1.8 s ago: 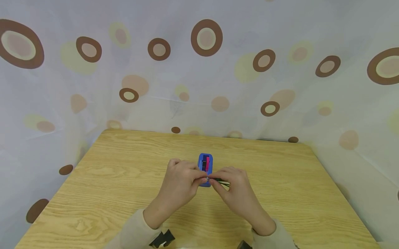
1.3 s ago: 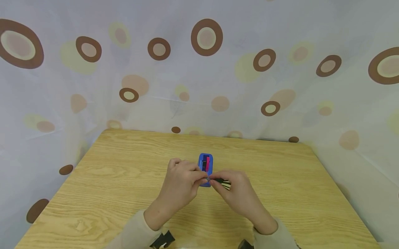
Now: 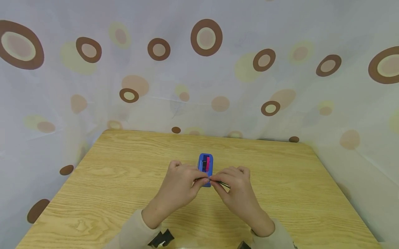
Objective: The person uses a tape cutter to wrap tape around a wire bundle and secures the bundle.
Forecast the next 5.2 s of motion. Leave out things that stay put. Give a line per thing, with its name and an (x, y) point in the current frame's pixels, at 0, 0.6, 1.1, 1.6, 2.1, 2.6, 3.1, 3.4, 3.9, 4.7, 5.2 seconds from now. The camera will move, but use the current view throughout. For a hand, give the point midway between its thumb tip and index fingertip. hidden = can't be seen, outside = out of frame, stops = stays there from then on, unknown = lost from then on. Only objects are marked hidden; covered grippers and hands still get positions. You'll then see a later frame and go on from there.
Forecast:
bundle of green wire ties: (209, 180) (209, 179) (209, 179) (210, 179) (209, 180) (210, 182) (209, 186) (208, 189) (206, 199) (203, 217) (201, 228)
left hand: (213, 178) (212, 177) (212, 177) (212, 178) (211, 177) (209, 180) (206, 184) (203, 188) (200, 195) (197, 213) (195, 224)
right hand: (212, 179) (212, 179) (214, 180) (214, 179) (215, 180) (219, 182) (220, 186) (220, 190) (219, 199) (216, 215) (214, 224)

